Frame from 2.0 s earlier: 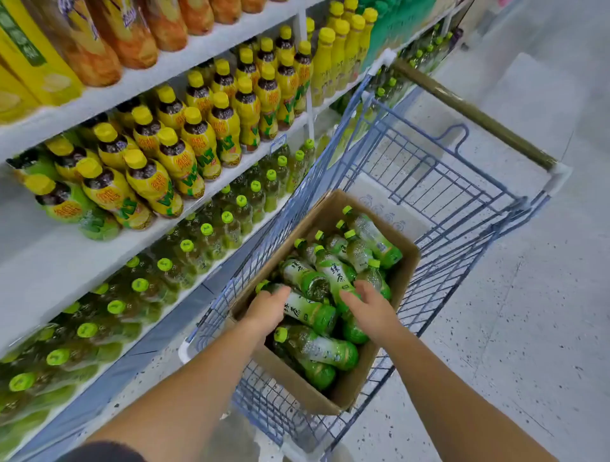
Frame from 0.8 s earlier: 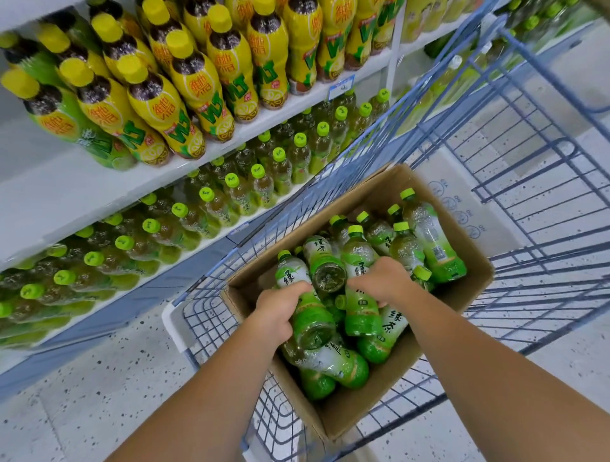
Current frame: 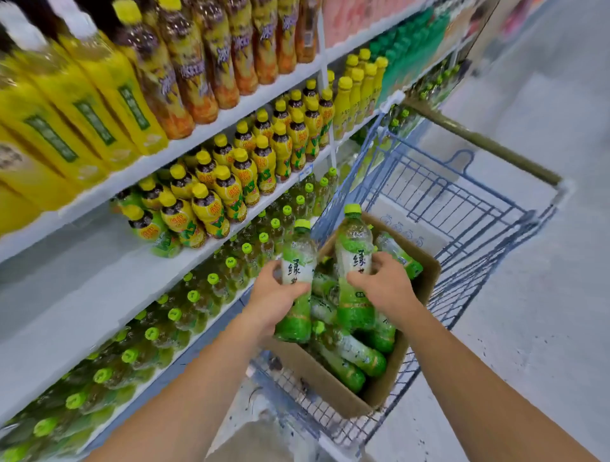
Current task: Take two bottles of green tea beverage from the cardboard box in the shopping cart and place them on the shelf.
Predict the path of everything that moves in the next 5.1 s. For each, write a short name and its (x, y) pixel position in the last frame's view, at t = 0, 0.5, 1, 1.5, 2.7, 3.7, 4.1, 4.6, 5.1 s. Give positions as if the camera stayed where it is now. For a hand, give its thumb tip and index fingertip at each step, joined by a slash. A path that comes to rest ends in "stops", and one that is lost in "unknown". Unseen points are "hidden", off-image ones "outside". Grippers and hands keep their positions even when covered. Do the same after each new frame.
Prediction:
green tea bottle: (297, 281) (129, 341) outside outside outside outside outside outside outside
green tea bottle: (355, 269) (214, 284) (61, 321) (56, 298) (31, 244) (12, 240) (7, 238) (6, 237) (24, 254)
left hand: (315, 278)/(291, 263) (162, 331)/(141, 315) (9, 383)/outside (33, 340)/outside (15, 280)/outside (5, 267)/outside (1, 268)/outside outside (7, 286)/outside
right hand: (347, 273)/(359, 262) (203, 303)/(214, 271) (69, 338)/(73, 310) (64, 314)/(58, 294) (43, 260)/(41, 247) (27, 252)/(18, 238) (29, 254)/(23, 237) (30, 253)/(31, 237) (38, 259)/(45, 250)

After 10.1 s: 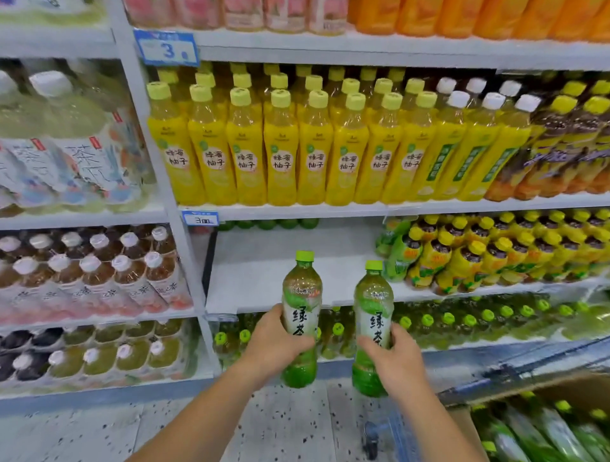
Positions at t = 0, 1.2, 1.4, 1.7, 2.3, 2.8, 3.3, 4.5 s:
green tea bottle: (301, 319) (321, 244) (322, 233) (329, 217) (333, 205) (333, 201) (333, 199) (331, 219)
green tea bottle: (372, 328) (349, 246) (352, 230) (356, 214) (355, 206) (354, 200) (354, 200) (352, 218)
left hand: (313, 340)/(305, 315) (326, 264)/(317, 255) (328, 253)/(320, 248) (334, 237)/(324, 236) (338, 224)/(327, 226) (335, 221)/(326, 219) (335, 220)/(325, 219) (323, 257)/(313, 246)
right hand: (357, 332)/(367, 326) (343, 263)/(348, 251) (344, 247)/(349, 236) (350, 230)/(353, 223) (352, 222)/(355, 214) (351, 216)/(351, 210) (351, 215)/(351, 207) (342, 254)/(347, 247)

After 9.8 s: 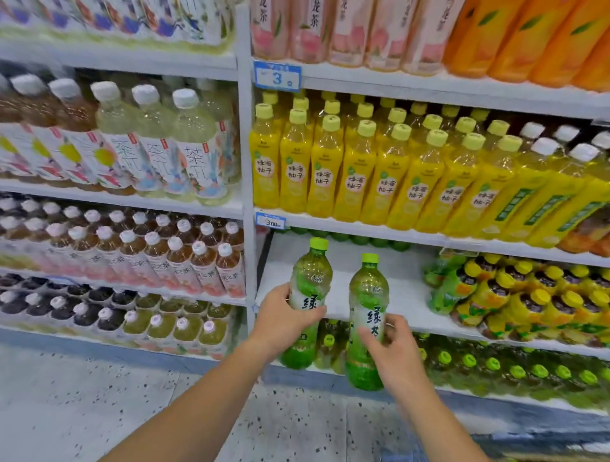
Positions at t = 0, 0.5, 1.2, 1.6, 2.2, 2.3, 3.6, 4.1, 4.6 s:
green tea bottle: (307, 303) (289, 272) (281, 261) (277, 250) (276, 234) stops
green tea bottle: (367, 321) (325, 280) (315, 269) (309, 252) (299, 233) (299, 231) (297, 229) (298, 234) (298, 234)
left hand: (325, 306)/(314, 293) (301, 274)/(293, 262) (291, 265)/(281, 249) (288, 254)/(276, 247) (281, 243)/(270, 227) (284, 242)/(275, 230) (282, 239)/(278, 235) (282, 247)/(280, 243) (290, 268)/(288, 258)
right hand: (356, 324)/(369, 313) (320, 287)/(329, 274) (309, 272)/(318, 257) (306, 259)/(314, 249) (298, 240)/(302, 233) (297, 243)/(303, 231) (297, 241)/(301, 232) (298, 245)/(306, 235) (304, 268)/(307, 256)

